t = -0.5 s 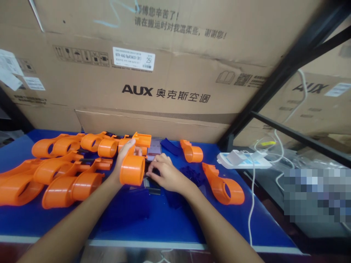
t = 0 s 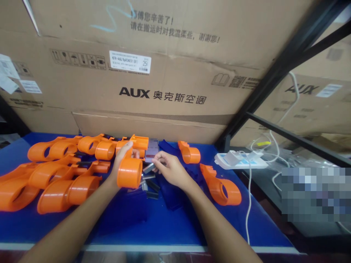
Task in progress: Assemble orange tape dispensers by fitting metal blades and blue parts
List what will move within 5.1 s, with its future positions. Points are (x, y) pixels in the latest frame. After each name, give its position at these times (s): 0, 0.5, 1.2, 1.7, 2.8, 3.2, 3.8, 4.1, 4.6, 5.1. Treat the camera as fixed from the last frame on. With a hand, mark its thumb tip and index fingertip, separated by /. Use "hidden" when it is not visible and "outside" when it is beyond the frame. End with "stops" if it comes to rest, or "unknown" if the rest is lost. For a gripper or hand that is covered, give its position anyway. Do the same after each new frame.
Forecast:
orange tape dispenser body: (131, 166) (134, 171) (143, 175) (147, 178) (147, 179) (142, 176) (135, 172) (137, 172) (151, 185) (137, 185)
thin metal blade: (148, 168) (163, 145) (164, 144) (162, 146) (155, 147) hidden hidden hidden hidden hidden
glossy black roller: hidden hidden hidden hidden hidden hidden (151, 170) (160, 150) (156, 152) (148, 153)
left hand: (133, 141)/(134, 158) (137, 145)/(141, 160) (144, 147)/(144, 159) (147, 150)/(147, 163) (146, 150)/(146, 164) unknown
right hand: (153, 159)/(154, 163) (166, 147)/(168, 140) (168, 146)/(169, 143) (166, 147)/(166, 144) (163, 151)/(159, 150) (155, 170)/(154, 170) (151, 172)/(151, 169) (162, 155)/(162, 152) (160, 156)/(157, 150) (175, 161)/(178, 161)

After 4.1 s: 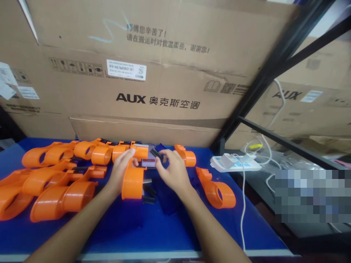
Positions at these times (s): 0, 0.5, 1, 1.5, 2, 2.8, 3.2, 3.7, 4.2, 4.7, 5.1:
orange tape dispenser body: (133, 177) (147, 189) (133, 190) (136, 190) (137, 190) (139, 189) (146, 190) (144, 192) (143, 193) (140, 192) (139, 207)
glossy black roller: (156, 154) (152, 156) (144, 157) (145, 157) (146, 157) (145, 155) (143, 155) (140, 156) (141, 156) (139, 154) (150, 163)
small blue plastic part: hidden hidden hidden hidden hidden (157, 155) (154, 155) (150, 154) stops
left hand: (134, 150)/(136, 162) (148, 159)/(149, 161) (140, 154)/(139, 165) (140, 154)/(139, 164) (141, 154)/(139, 164) (140, 153)/(142, 162) (145, 158)/(143, 164) (143, 160)/(140, 166) (144, 160)/(141, 166) (142, 157)/(140, 166) (144, 155)/(151, 157)
right hand: (158, 159)/(157, 156) (156, 160)/(152, 154) (171, 164)/(174, 165) (168, 171)/(167, 167) (171, 169)/(171, 166) (160, 156)/(158, 151) (154, 161)/(154, 146) (153, 164)/(151, 148) (153, 167)/(153, 147) (153, 164)/(148, 149) (159, 158)/(148, 152)

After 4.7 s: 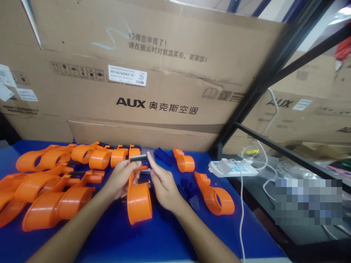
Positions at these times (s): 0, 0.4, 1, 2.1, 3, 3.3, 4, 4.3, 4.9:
orange tape dispenser body: (139, 197) (137, 214) (143, 202) (133, 185) (149, 201) (145, 196) (152, 183) (153, 182) (144, 165)
glossy black roller: (138, 159) (149, 168) hidden hidden hidden hidden hidden hidden hidden
small blue plastic part: (148, 158) (149, 160) (151, 162) (130, 150) (148, 163) (141, 158) (140, 157) (139, 156) (134, 166)
blue plastic side cover: hidden hidden hidden hidden (164, 161) (157, 159) (159, 162) (155, 161) (156, 165)
left hand: (141, 161)/(139, 170) (144, 160)/(150, 161) (153, 172)/(156, 159) (128, 151)/(140, 153) (146, 165)/(157, 163) (141, 159)/(153, 157) (141, 160)/(142, 154) (141, 160)/(141, 153) (138, 166)/(136, 146)
right hand: (153, 169)/(147, 153) (158, 163)/(147, 156) (157, 165)/(158, 154) (161, 172)/(165, 173) (165, 156)/(169, 159) (158, 162)/(155, 152) (158, 168)/(156, 154) (156, 168)/(153, 155) (153, 176)/(155, 150)

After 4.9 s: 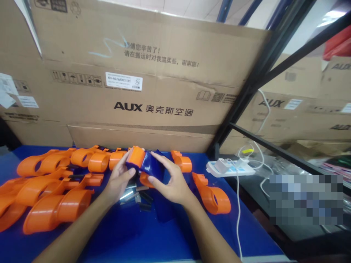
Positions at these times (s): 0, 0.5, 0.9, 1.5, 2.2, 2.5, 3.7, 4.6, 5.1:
orange tape dispenser body: (141, 167) (134, 163) (130, 161) (140, 167) (145, 176) (126, 179) hidden (84, 197) (84, 197)
orange tape dispenser body: (76, 202) (76, 202) (76, 202) (76, 202) (76, 202) (76, 203) (119, 166) (138, 172) (130, 178)
glossy black roller: hidden hidden hidden (151, 140) (159, 153) (147, 155) hidden (101, 174) (101, 174)
small blue plastic part: (132, 167) (141, 159) (149, 151) (159, 143) hidden hidden hidden hidden hidden
blue plastic side cover: (152, 166) (146, 171) (145, 168) (155, 155) hidden hidden hidden hidden hidden
left hand: (135, 167)/(134, 148) (139, 166)/(133, 154) (138, 167)/(134, 149) (147, 179)/(139, 147) (103, 204)/(105, 175) (78, 217)/(89, 187) (127, 181)/(134, 154) (137, 159)/(142, 162) (132, 156)/(132, 167)
right hand: (150, 176)/(151, 152) (149, 176)/(144, 160) (147, 176)/(148, 155) unknown

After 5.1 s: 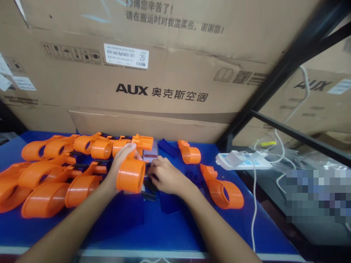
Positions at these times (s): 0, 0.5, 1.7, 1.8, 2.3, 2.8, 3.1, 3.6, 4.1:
orange tape dispenser body: (132, 169) hidden (146, 181) (148, 182) (153, 192) (157, 191) (151, 185) (144, 186) (144, 180)
thin metal blade: hidden (164, 144) (167, 145) (168, 145) (169, 155) (169, 152) (168, 150) (165, 152) (161, 144)
right hand: (153, 176)/(150, 177) (165, 147)/(165, 150) (167, 147)/(167, 152) (168, 147)/(169, 152) (170, 158)/(173, 164) (168, 154)/(171, 160) (167, 152)/(169, 158) (165, 154)/(165, 160) (170, 147)/(167, 144)

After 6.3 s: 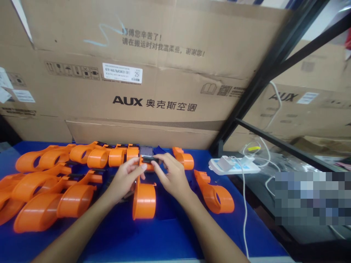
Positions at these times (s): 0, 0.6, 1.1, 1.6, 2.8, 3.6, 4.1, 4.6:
orange tape dispenser body: (144, 195) (145, 195) (134, 192) (132, 191) (134, 193) (134, 193) (136, 192) (142, 198)
glossy black roller: (149, 159) (147, 160) (141, 157) (138, 155) (141, 158) (140, 158) (140, 156) (142, 160)
small blue plastic part: hidden hidden hidden hidden (161, 176) (158, 153) (152, 157) (153, 159)
left hand: (146, 164)/(147, 161) (146, 165)/(147, 162) (139, 156)/(138, 162) (136, 155)/(134, 161) (139, 157)/(136, 163) (139, 157)/(138, 162) (138, 156)/(138, 162) (146, 165)/(143, 160)
right hand: (155, 163)/(152, 159) (154, 165)/(149, 159) (156, 165)/(148, 157) (167, 175)/(168, 168) (162, 179)/(158, 171) (161, 162)/(153, 160) (159, 163)/(153, 152) (158, 166)/(154, 164)

